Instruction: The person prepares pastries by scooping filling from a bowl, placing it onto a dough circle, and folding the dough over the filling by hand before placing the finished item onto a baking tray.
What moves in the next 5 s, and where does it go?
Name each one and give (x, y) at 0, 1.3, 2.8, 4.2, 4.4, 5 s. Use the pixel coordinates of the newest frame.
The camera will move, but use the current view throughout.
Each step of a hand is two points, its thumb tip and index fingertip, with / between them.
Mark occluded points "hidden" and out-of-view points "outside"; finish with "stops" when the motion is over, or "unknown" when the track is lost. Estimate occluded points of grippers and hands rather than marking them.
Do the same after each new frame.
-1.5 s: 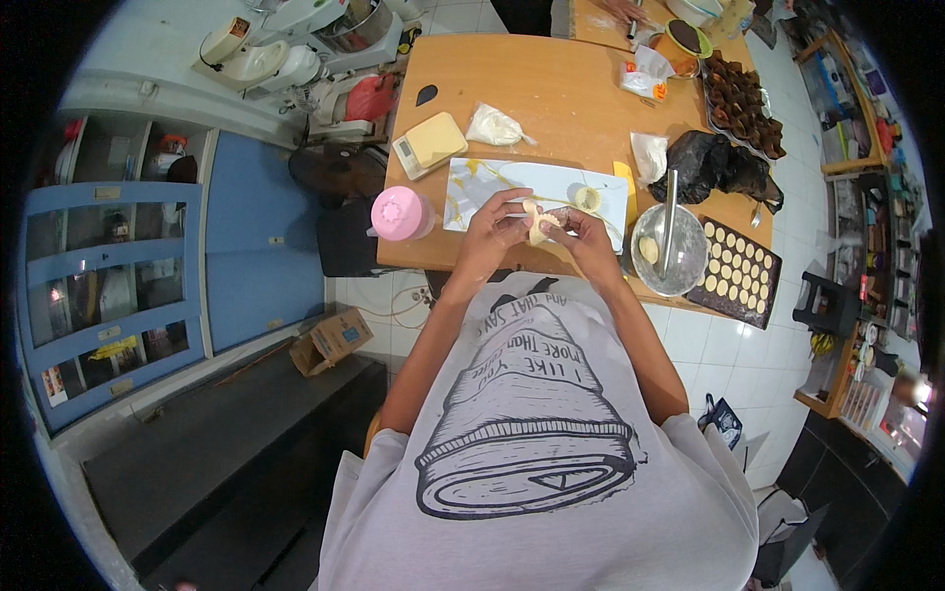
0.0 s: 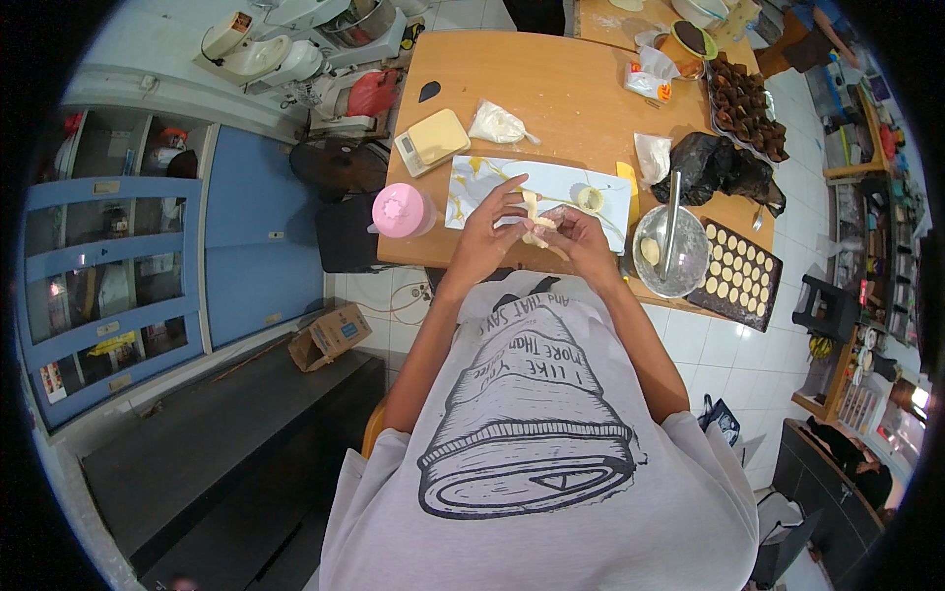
round dough disc: (540, 229) (540, 226) (545, 239) (545, 210) (541, 211) (538, 275)
small dough scrap: (530, 204) (528, 203) (527, 217) hidden hidden (501, 213)
left hand: (532, 227)/(525, 183) (527, 242)/(526, 184) (503, 241)/(533, 188) (522, 209)/(528, 198) (535, 213)/(536, 202) (532, 268)/(538, 261)
right hand: (537, 233)/(536, 223) (540, 239)/(541, 212) (553, 256)/(535, 219) (559, 213)/(549, 195) (551, 218)/(544, 198) (556, 271)/(547, 261)

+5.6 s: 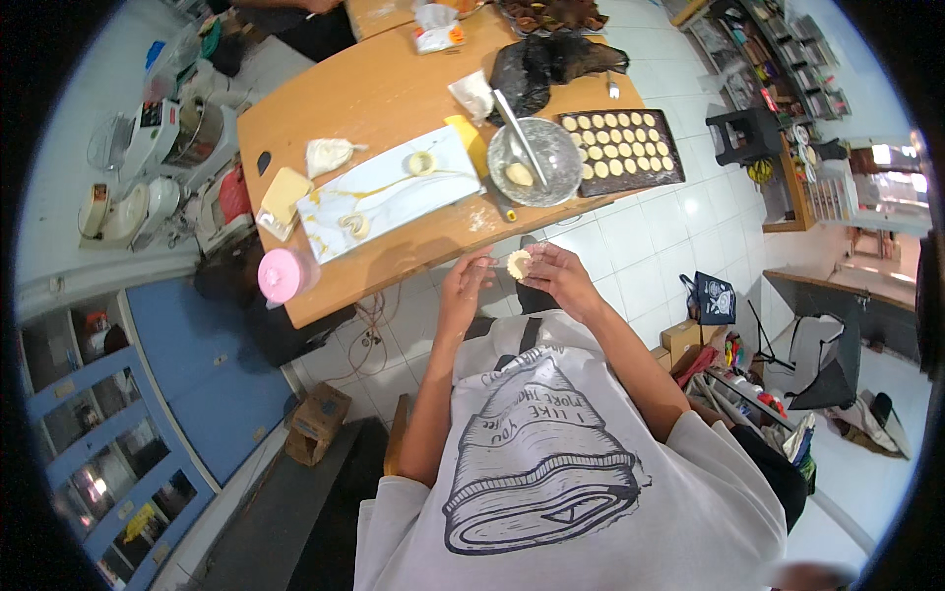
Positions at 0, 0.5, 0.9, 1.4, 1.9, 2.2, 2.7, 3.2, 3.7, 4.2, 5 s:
round dough disc: (518, 264) (633, 183) (585, 187) (577, 194) (582, 192) (584, 191) (583, 190) (583, 191) (582, 191) (585, 191) (591, 189)
left hand: (483, 259)/(491, 249) (552, 195)/(553, 191) (557, 208)/(553, 207) (548, 228)/(546, 228) (545, 226)/(544, 226) (537, 217)/(535, 215) (551, 202)/(546, 200) (547, 213)/(544, 210) (545, 213)/(542, 211) (544, 218)/(541, 217) (537, 219)/(535, 220)
right hand: (531, 262)/(525, 252) (639, 182)/(629, 179) (586, 180)/(581, 180) (579, 199)/(574, 187) (590, 193)/(584, 181) (608, 185)/(603, 178) (584, 198)/(580, 185) (582, 198)/(579, 184) (578, 197)/(576, 181) (582, 184)/(567, 174) (593, 195)/(578, 181)

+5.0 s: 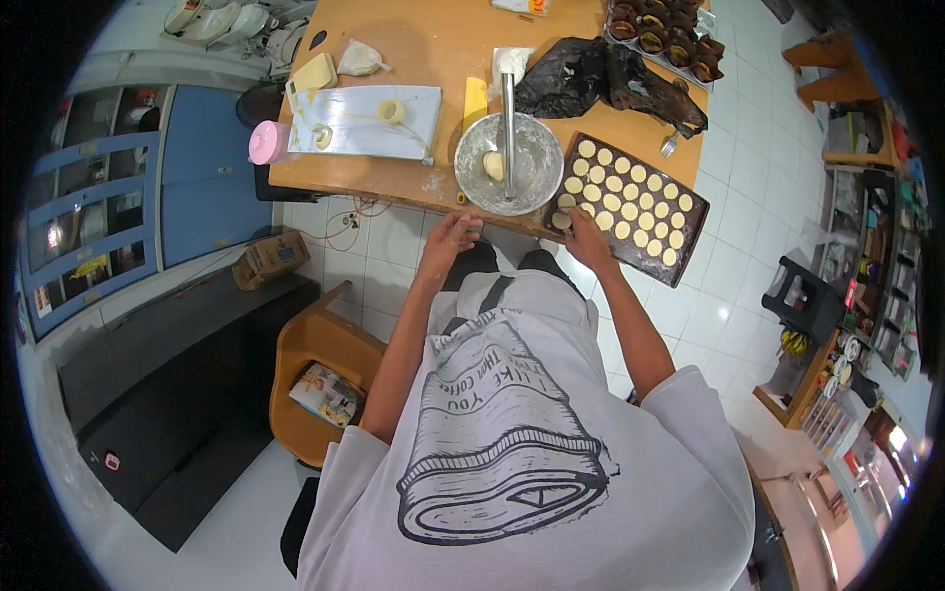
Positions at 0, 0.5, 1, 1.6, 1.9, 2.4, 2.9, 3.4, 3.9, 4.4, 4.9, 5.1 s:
small dough scrap: (322, 137) (322, 137) (322, 137) (322, 137) (328, 134) (323, 126) (316, 125) (329, 124) (322, 123) (317, 122) (322, 114) (327, 116)
left hand: (466, 215)/(474, 215) (472, 210)/(479, 208) (438, 196)/(449, 194) (341, 148)/(323, 123) (338, 139)/(342, 127) (334, 125)/(345, 114) (315, 129)/(324, 127) (327, 127)/(333, 127) (329, 121)/(335, 121) (320, 119)/(327, 124) (327, 114)/(334, 114) (332, 113)/(339, 116)
right hand: (570, 231)/(566, 208) (567, 228)/(571, 210) (576, 210)/(580, 195) (413, 143)/(412, 130) (365, 159)/(366, 145) (327, 136)/(332, 116) (328, 128)/(329, 124) (336, 131)/(343, 122) (324, 127)/(328, 121) (321, 130)/(323, 118) (329, 122)/(329, 110) (333, 122)/(331, 112)

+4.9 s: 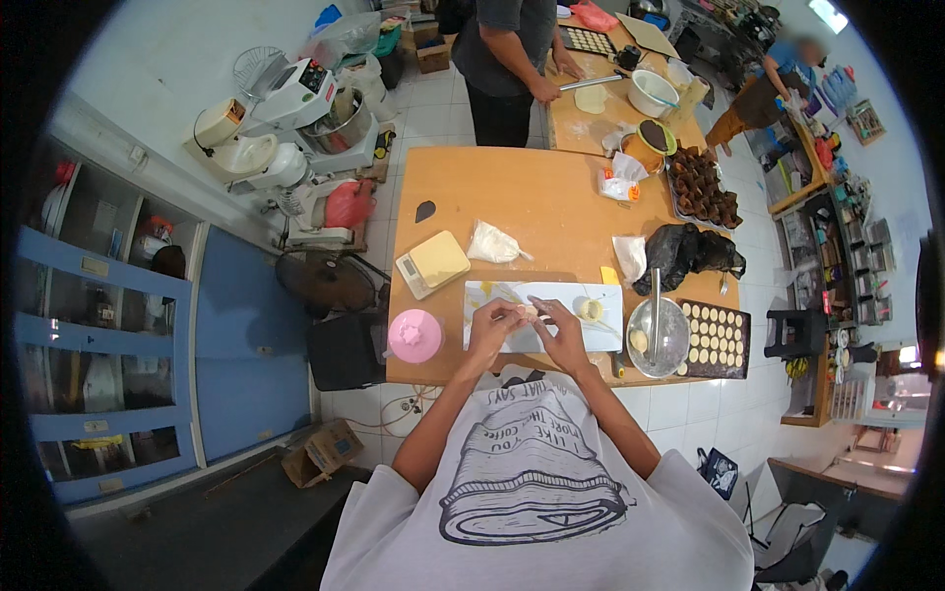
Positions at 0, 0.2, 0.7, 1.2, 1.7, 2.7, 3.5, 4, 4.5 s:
small dough scrap: (527, 310) (529, 312) (521, 308) (498, 310) (499, 311) (527, 310) stops
large dough lump: (638, 341) (638, 341) (638, 341) (638, 341) (638, 341) (638, 341) (620, 332) (619, 345) (631, 365)
left hand: (521, 309)/(524, 309) (521, 308)/(525, 311) (521, 307)/(523, 307) (500, 318)/(510, 303) (497, 318)/(506, 303) (522, 332)/(520, 307) (606, 369)/(602, 359) (612, 376)/(606, 359) (603, 374)/(602, 354)
right hand: (536, 319)/(534, 306) (537, 319)/(534, 309) (536, 325)/(531, 300) (544, 316)/(545, 309) (537, 320)/(529, 313) (545, 349)/(537, 317) (623, 350)/(618, 334) (625, 359)/(619, 344) (637, 371)/(631, 358)

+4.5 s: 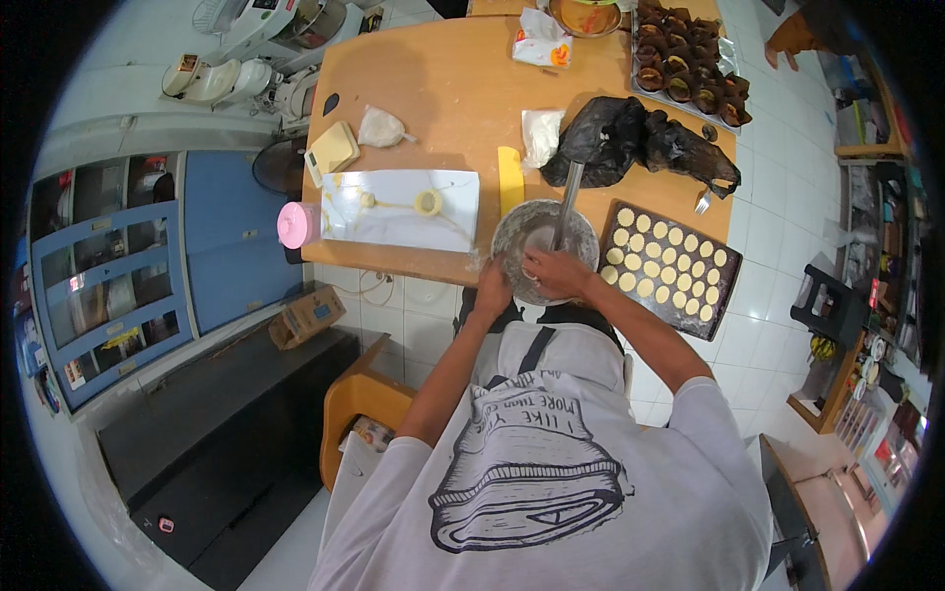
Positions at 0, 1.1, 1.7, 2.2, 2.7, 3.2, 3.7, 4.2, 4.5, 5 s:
large dough lump: (530, 270) (525, 261) (539, 245) (514, 222) (551, 247) (590, 241) (551, 231) (586, 244) (620, 235) (552, 247)
left hand: (501, 274)/(504, 250) (515, 241)/(527, 248) (522, 223)/(516, 196) (490, 203)/(516, 178) (558, 212)/(573, 203) (562, 225)/(580, 193) (520, 175)/(539, 205) (536, 197)/(557, 165) (593, 231)/(594, 185) (544, 211)/(552, 212)
right hand: (538, 279)/(529, 262) (533, 266)/(538, 227) (521, 235)/(516, 219) (511, 202)/(510, 189) (563, 226)/(574, 170) (611, 170)/(605, 199) (548, 229)/(569, 182) (611, 202)/(583, 206) (639, 188)/(612, 216) (574, 232)/(575, 189)

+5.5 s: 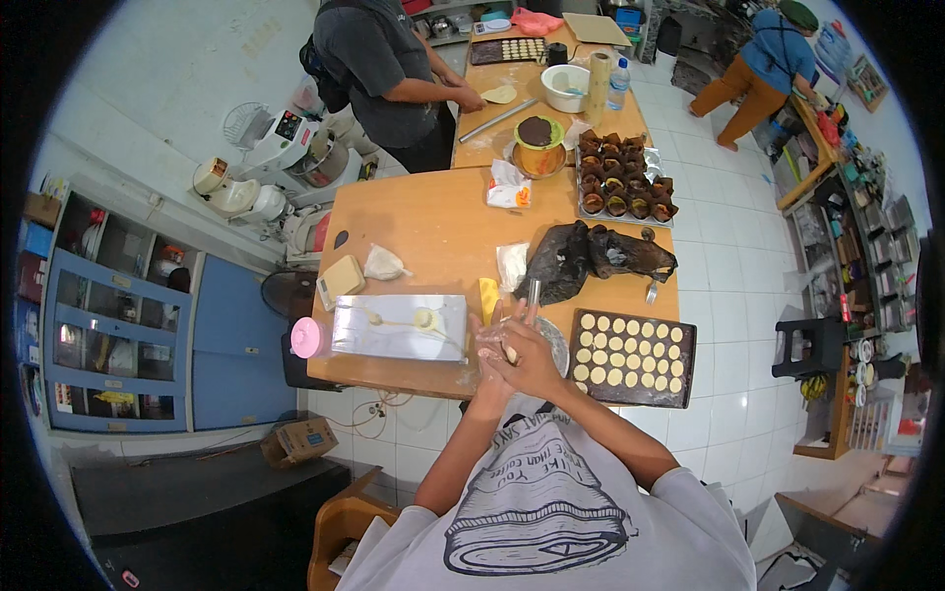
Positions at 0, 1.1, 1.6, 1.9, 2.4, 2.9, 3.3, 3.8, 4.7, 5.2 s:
large dough lump: (509, 352) (532, 321) (553, 335) (526, 322) (544, 334) (536, 333) (528, 356) (543, 335) (535, 338) (526, 331)
left hand: (493, 312)/(522, 298) (521, 307)/(538, 308) (530, 315)/(527, 289) (505, 289)/(522, 299) (505, 309)/(536, 295) (527, 314)/(533, 302) (517, 305)/(533, 330) (497, 303)/(536, 289) (510, 305)/(536, 322) (499, 314)/(493, 283)
right hand: (495, 344)/(495, 330) (532, 314)/(535, 283) (558, 295)/(546, 309) (528, 308)/(542, 273) (542, 318)/(533, 313) (553, 321)/(530, 302) (549, 334)/(552, 288) (558, 299)/(544, 323) (544, 295)/(523, 276) (527, 303)/(515, 322)

